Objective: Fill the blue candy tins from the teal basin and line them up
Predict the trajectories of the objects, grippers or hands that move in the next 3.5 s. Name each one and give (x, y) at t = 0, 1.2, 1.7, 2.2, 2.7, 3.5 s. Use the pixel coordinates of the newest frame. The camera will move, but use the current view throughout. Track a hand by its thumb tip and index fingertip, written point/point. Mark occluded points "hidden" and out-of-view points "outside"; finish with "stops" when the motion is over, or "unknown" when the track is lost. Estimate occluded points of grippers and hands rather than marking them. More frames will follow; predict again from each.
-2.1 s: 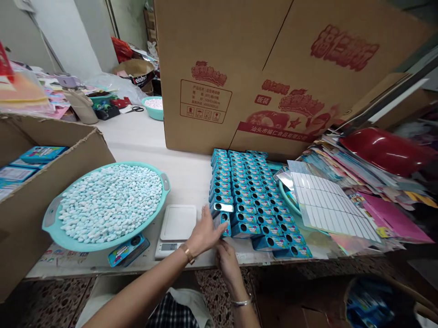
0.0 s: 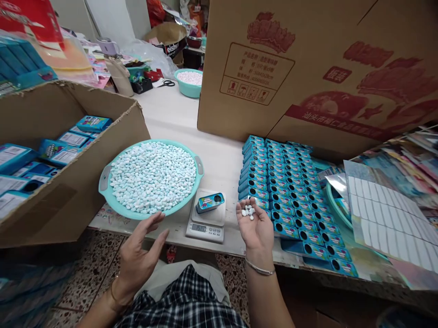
blue candy tin: (210, 202) (215, 200) (210, 203) (210, 203) (214, 201) (233, 213)
handful of small white candies: (248, 211) (229, 193) (250, 195) (255, 219) hidden hidden
left hand: (166, 233)/(160, 213) (217, 204)/(217, 183) (207, 206)/(201, 178) (199, 208)/(195, 180) (210, 210)/(212, 193) (223, 216)/(227, 214)
right hand: (254, 204)/(254, 200) (231, 184)/(233, 179) (254, 190)/(258, 186) (258, 211)/(255, 210) (255, 207)/(249, 210) (240, 206)/(239, 204)

